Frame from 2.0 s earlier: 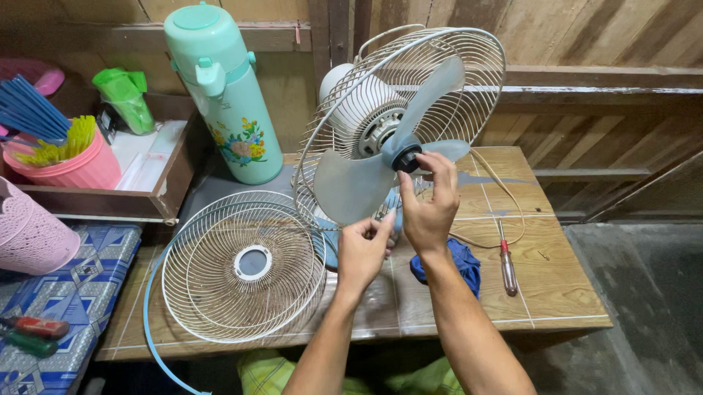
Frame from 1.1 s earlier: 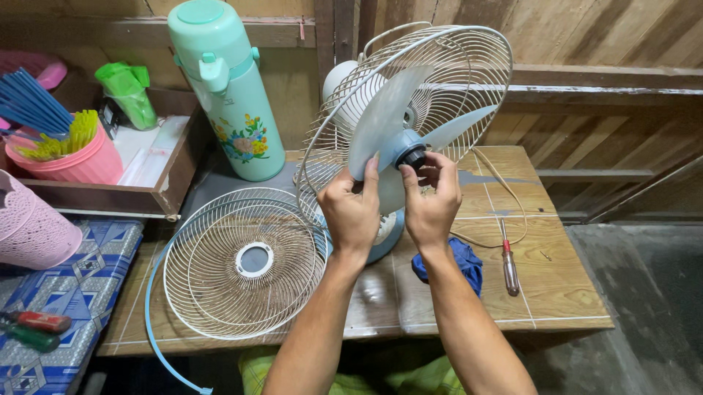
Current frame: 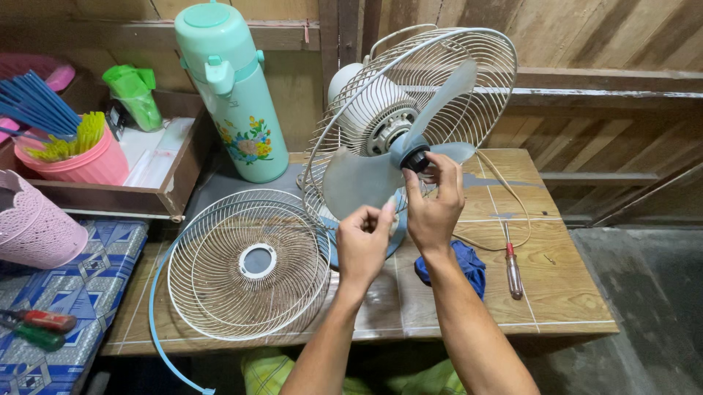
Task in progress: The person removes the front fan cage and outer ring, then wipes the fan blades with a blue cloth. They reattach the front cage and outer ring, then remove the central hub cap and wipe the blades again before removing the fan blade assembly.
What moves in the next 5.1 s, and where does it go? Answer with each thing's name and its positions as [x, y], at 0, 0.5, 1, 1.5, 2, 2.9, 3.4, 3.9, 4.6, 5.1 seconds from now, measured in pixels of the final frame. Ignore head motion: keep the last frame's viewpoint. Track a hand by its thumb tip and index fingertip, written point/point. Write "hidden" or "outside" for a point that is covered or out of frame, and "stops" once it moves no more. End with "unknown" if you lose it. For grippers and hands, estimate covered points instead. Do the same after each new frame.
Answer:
light blue plastic outer ring: [230, 293] [230, 293] [230, 293] [230, 293] [230, 293] [230, 293] [230, 293] [230, 293] [251, 288] [244, 293]
left hand: [392, 205]/[392, 221] [378, 159]/[376, 154] [374, 169]/[372, 163] [373, 176]/[372, 183] [370, 190]/[372, 189] [397, 186]/[379, 170] [411, 146]/[409, 139] [406, 150]/[400, 143] [192, 333]/[156, 354] [167, 366]/[173, 361]
right hand: [406, 171]/[428, 153] [403, 173]/[428, 153] [403, 175]/[430, 158] [406, 171]/[426, 156] [403, 173]/[425, 157] [406, 171]/[428, 156] [410, 170]/[426, 161] [409, 172]/[425, 159] [350, 277]/[365, 259] [342, 278]/[345, 269]

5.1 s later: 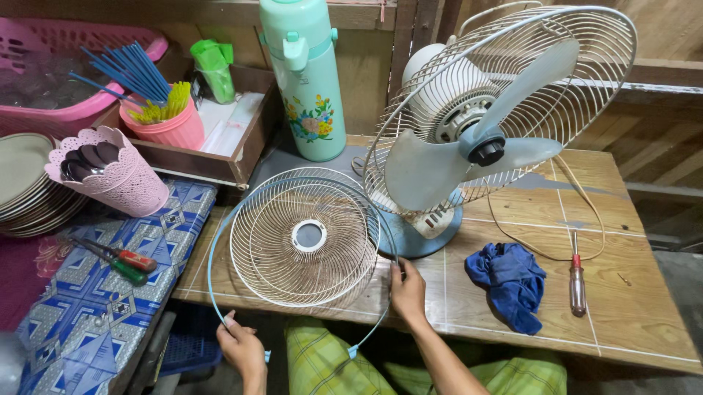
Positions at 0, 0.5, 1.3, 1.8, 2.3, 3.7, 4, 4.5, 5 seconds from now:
white wire front fan cage with blue center: [305, 237] [305, 237] [305, 237] [305, 237] [305, 237] [309, 237] [307, 243] [328, 242] [427, 229]
light blue plastic outer ring: [302, 263] [337, 244] [267, 227] [669, 223] [562, 253] [549, 249] stops
left hand: [230, 317]/[234, 313] [350, 321]/[354, 320] [351, 318]/[350, 311] [563, 300]/[551, 271] [514, 284]/[504, 257] [296, 294]/[287, 288] [297, 291]/[286, 287] [234, 299]/[246, 275] [304, 309]/[303, 263]
right hand: [393, 264]/[397, 256] [397, 285]/[405, 260] [388, 326]/[396, 302] [560, 311]/[552, 302] [537, 288]/[525, 285] [348, 299]/[343, 275] [348, 297]/[353, 288] [433, 300]/[441, 282] [564, 294]/[547, 244]

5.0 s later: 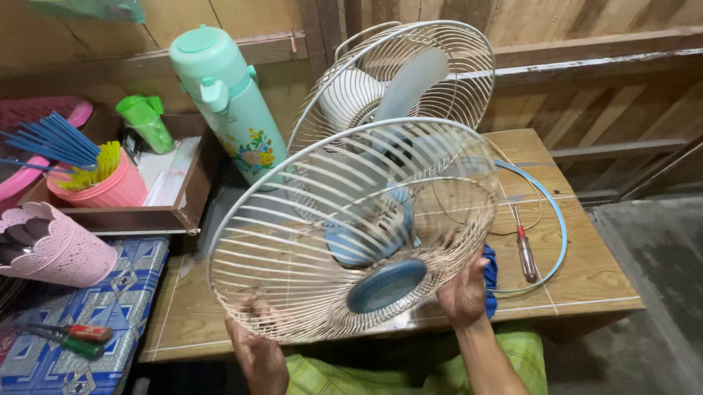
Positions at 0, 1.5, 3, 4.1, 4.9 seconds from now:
white wire front fan cage with blue center: [357, 236] [446, 154] [432, 162] [360, 189] [367, 195]
translucent blue three-blade fan propeller: [391, 139] [391, 139] [366, 160] stops
black hub cap: [399, 150] [399, 150] [370, 175] [365, 171] [365, 171]
table fan body with rear cage and blue base: [380, 123] [380, 123] [361, 141] stops
left hand: [251, 345]/[251, 298] [400, 247]/[297, 206] [357, 184]/[353, 171] [254, 280]/[266, 250] [250, 274]/[264, 244]
right hand: [485, 266]/[470, 223] [517, 189]/[484, 162] [521, 203]/[487, 175] [482, 241]/[446, 214] [542, 272]/[552, 279]

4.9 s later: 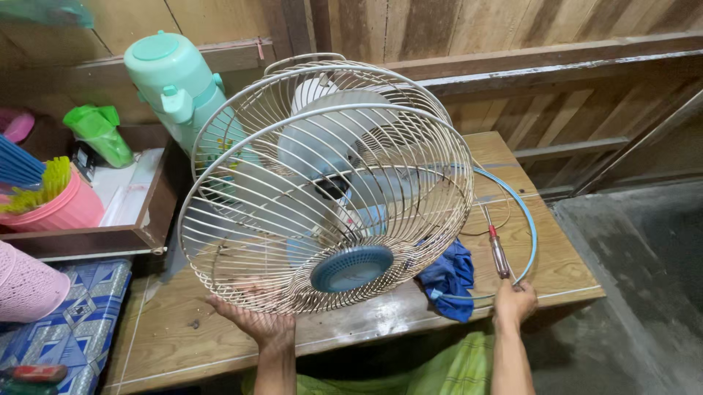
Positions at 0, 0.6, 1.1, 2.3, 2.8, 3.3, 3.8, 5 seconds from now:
white wire front fan cage with blue center: [327, 214] [339, 215] [341, 197] [392, 123] [426, 111] [380, 141] [336, 162] [328, 173]
light blue plastic outer ring: [464, 230] [470, 148] [408, 81] [424, 49] [374, 49] [348, 121] [345, 143] [324, 153]
left hand: [207, 304]/[224, 269] [210, 294]/[234, 256] [201, 281]/[224, 242] [209, 105]/[212, 85] [50, 45]/[42, 10] [138, 192]/[154, 193] [178, 237]/[198, 209] [199, 239]/[213, 219]
right hand: [505, 275]/[515, 281] [533, 182]/[545, 169] [514, 149]/[514, 138] [580, 111]/[545, 130] [586, 114]/[556, 100] [526, 146]/[492, 152] [470, 181]/[446, 176] [459, 201]/[449, 196]

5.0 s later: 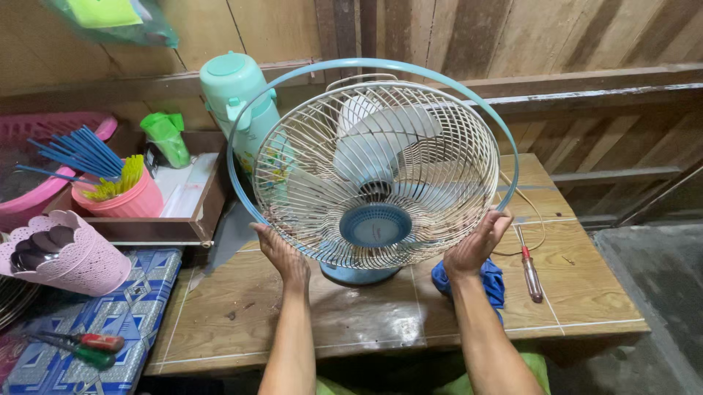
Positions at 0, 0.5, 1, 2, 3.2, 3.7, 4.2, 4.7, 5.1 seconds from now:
light blue plastic outer ring: [373, 159] [380, 149] [374, 144] [379, 151] [375, 159] [374, 165] [375, 153] [375, 158] [375, 159]
left hand: [255, 228]/[267, 212] [262, 221]/[281, 201] [257, 219]/[275, 203] [267, 226]/[277, 211] [248, 226]/[276, 207] [246, 234]/[284, 222] [247, 230]/[275, 192] [262, 220]/[273, 204] [253, 226]/[266, 208]
right hand: [504, 213]/[492, 208] [499, 211]/[491, 191] [493, 204]/[477, 189] stops

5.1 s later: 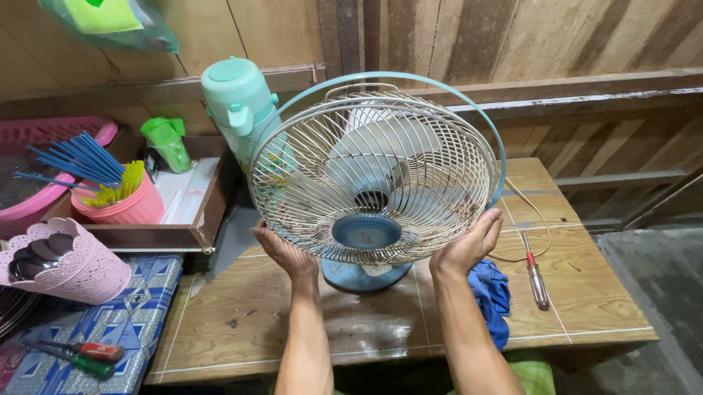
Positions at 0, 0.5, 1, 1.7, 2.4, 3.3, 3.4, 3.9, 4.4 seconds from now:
left hand: [253, 233]/[267, 215] [256, 224]/[268, 206] [262, 226]/[272, 221] [265, 238]/[277, 218] [271, 242]/[276, 224] [266, 242]/[281, 217] [264, 244]/[284, 215] [265, 249]/[281, 212] [272, 239]/[280, 214]
right hand: [500, 212]/[485, 198] [497, 216]/[481, 208] [482, 219]/[488, 192] [494, 198]/[488, 168] [493, 194]/[485, 168] [506, 189]/[480, 175] [506, 189]/[479, 176] [509, 193]/[489, 177] [505, 191]/[486, 178]

